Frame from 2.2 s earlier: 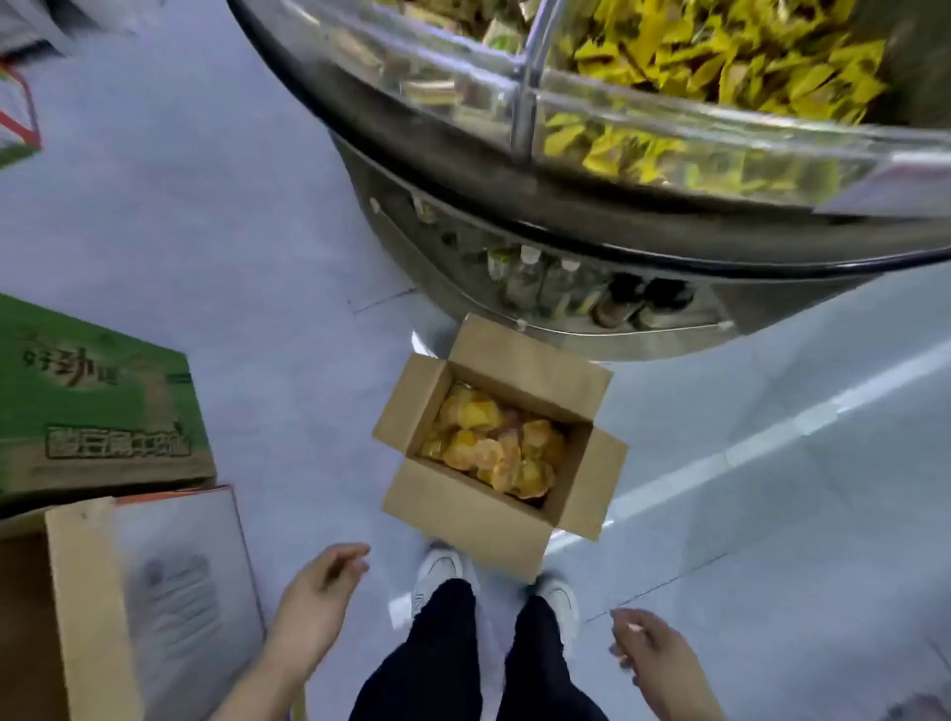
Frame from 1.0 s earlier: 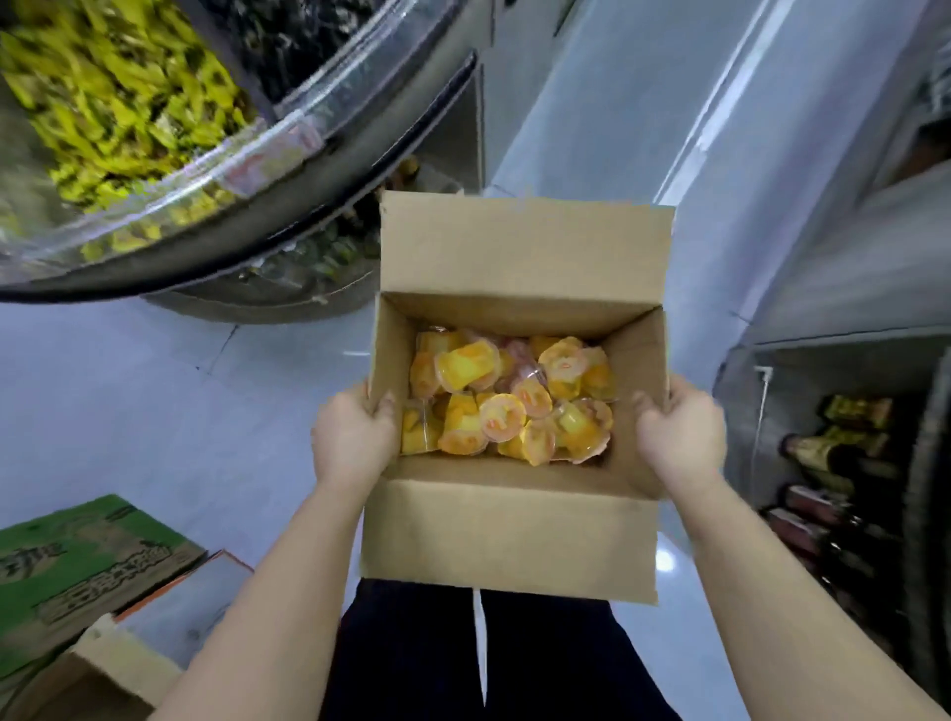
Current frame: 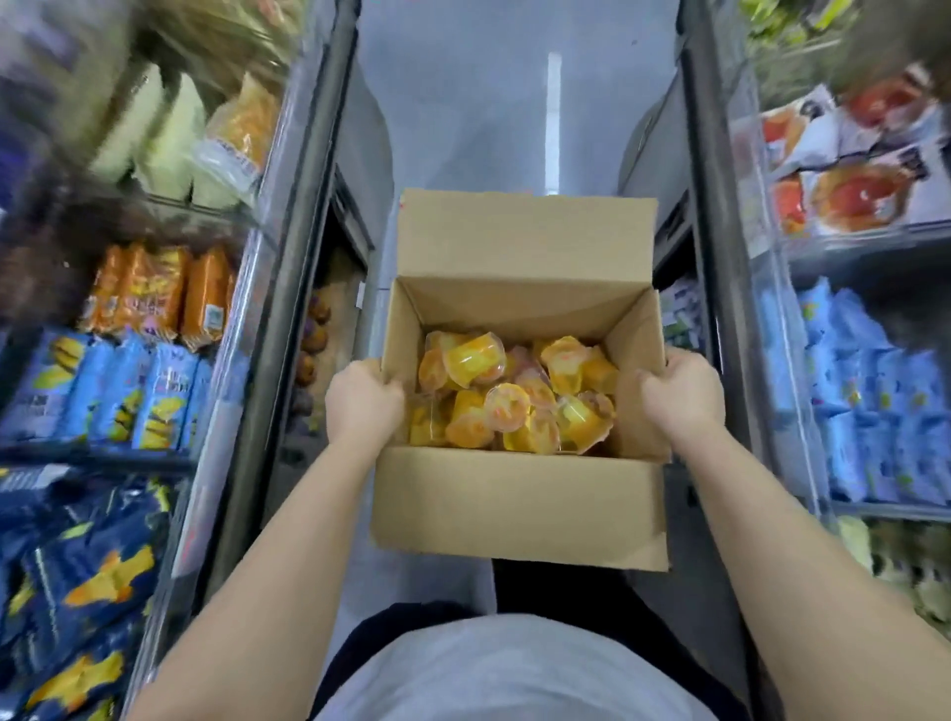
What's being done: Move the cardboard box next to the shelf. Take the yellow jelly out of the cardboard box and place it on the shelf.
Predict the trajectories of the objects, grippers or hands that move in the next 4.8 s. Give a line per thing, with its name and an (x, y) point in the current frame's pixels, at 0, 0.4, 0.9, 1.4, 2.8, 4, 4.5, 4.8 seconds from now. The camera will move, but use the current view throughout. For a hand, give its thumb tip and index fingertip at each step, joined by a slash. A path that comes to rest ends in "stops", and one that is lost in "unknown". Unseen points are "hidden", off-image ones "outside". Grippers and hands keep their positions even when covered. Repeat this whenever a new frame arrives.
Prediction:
open cardboard box: (522, 379) (538, 93) outside outside outside outside (357, 9) (357, 9)
yellow jelly cup: (475, 360) (475, 360) (475, 360) (475, 360) (475, 360) (475, 360) (374, 5) outside
yellow jelly cup: (563, 361) (563, 361) (563, 361) (563, 361) (563, 361) (563, 361) (349, 7) outside
left hand: (396, 371)/(391, 389) (429, 109)/(431, 122) outside outside outside outside outside/(384, 9) outside
right hand: (645, 373)/(644, 385) (637, 91)/(636, 95) outside outside outside outside/(322, 4) (353, 7)/(354, 24) outside

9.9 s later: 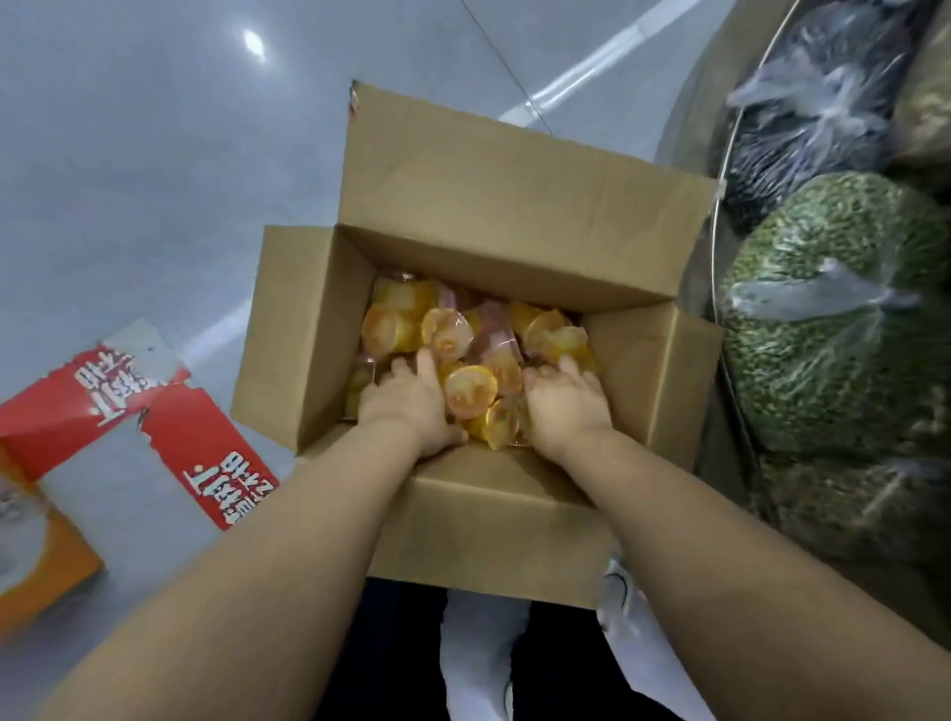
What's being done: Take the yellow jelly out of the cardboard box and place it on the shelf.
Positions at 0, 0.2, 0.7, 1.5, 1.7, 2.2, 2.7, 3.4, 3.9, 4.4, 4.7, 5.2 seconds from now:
left hand: (464, 429)/(423, 348) (459, 402)/(425, 352) unknown

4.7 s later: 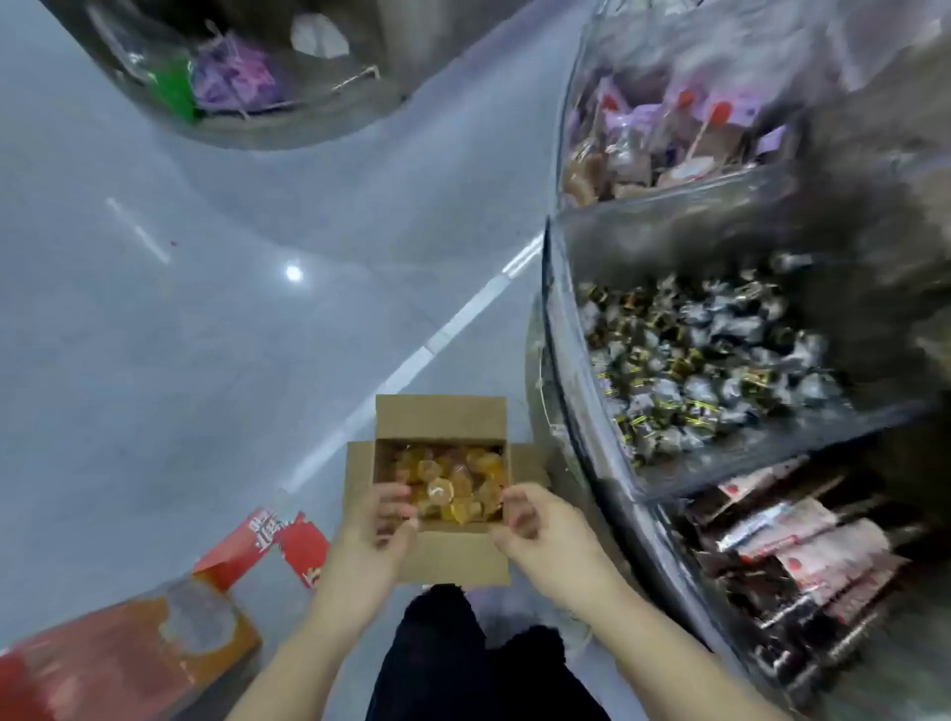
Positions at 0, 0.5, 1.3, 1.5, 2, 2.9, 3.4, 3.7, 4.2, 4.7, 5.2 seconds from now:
yellow jelly cup: hidden (409, 505) (378, 467) (340, 415) hidden outside outside outside outside outside outside
yellow jelly cup: hidden (450, 514) (434, 469) (439, 428) hidden outside outside outside outside stops
left hand: (414, 522)/(417, 494) (412, 514)/(413, 488) (399, 478)/(377, 449) (371, 443)/(340, 379) unknown
right hand: (492, 526)/(490, 494) (441, 521)/(449, 513) (415, 485)/(431, 449) (404, 452)/(450, 382) unknown

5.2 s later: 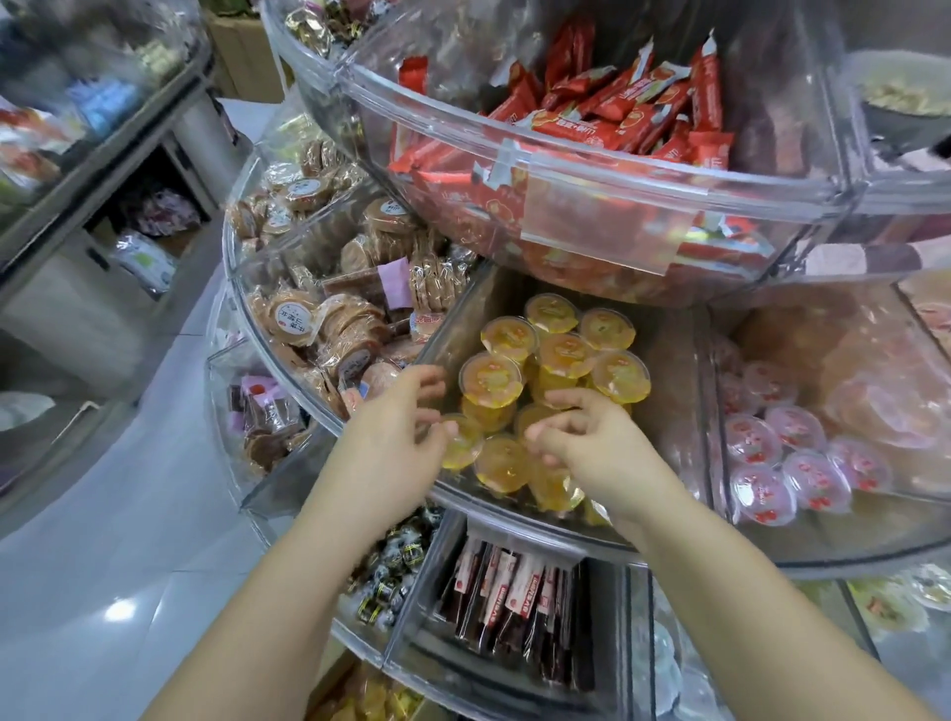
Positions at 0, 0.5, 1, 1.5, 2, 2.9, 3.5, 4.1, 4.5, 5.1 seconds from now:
yellow jelly cup: hidden hidden hidden outside outside (553, 555) (542, 401) (550, 405) (550, 401) (573, 398)
yellow jelly cup: hidden hidden hidden (368, 707) outside (723, 560) (615, 425) (615, 425) (617, 426) (627, 403)
left hand: (452, 416)/(451, 362) outside outside outside/(337, 715) outside (619, 565)/(545, 508) (535, 445)/(560, 372) (549, 446)/(572, 379) (550, 449)/(573, 380) (601, 435)/(637, 362)
right hand: (523, 423)/(536, 388) (298, 716)/(283, 714) outside outside/(365, 695) outside/(271, 719) (619, 552)/(699, 447) (576, 440)/(603, 378) (577, 452)/(620, 399) (582, 459)/(633, 387) (606, 437)/(656, 353)

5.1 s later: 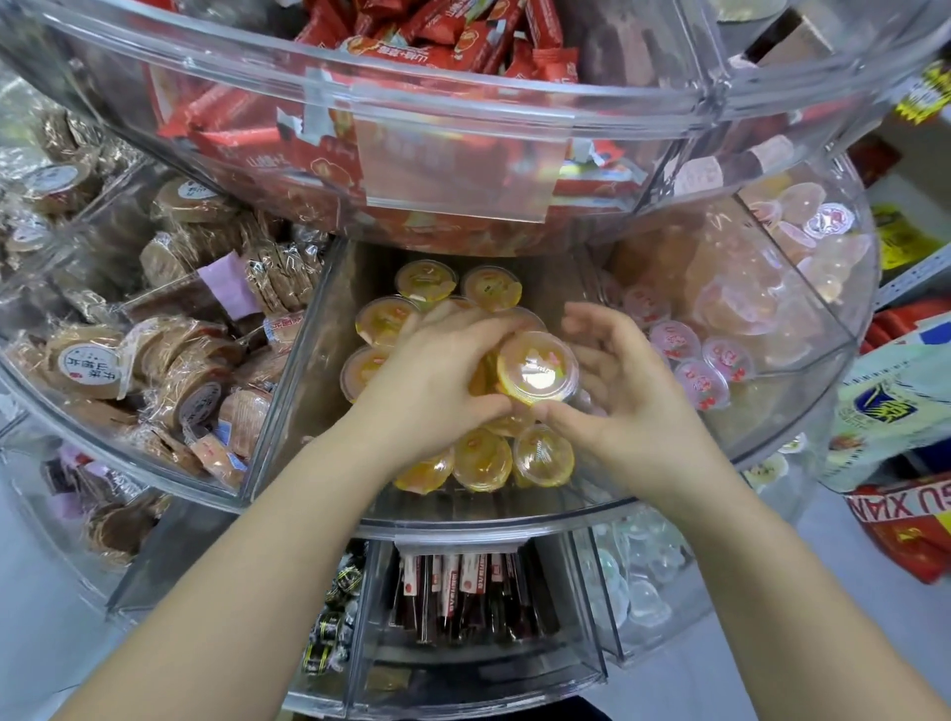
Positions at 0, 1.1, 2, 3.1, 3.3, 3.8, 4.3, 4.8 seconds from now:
yellow jelly cup: (478, 375) (451, 381) (453, 395) hidden hidden hidden hidden hidden
yellow jelly cup: (536, 369) (519, 386) (529, 399) hidden hidden hidden hidden hidden
left hand: (516, 404)/(534, 318) (459, 425)/(474, 359) (365, 508)/(361, 462) outside outside outside outside outside
right hand: (521, 407)/(553, 306) (511, 411)/(520, 357) (456, 476)/(443, 439) (374, 720)/outside outside outside outside outside

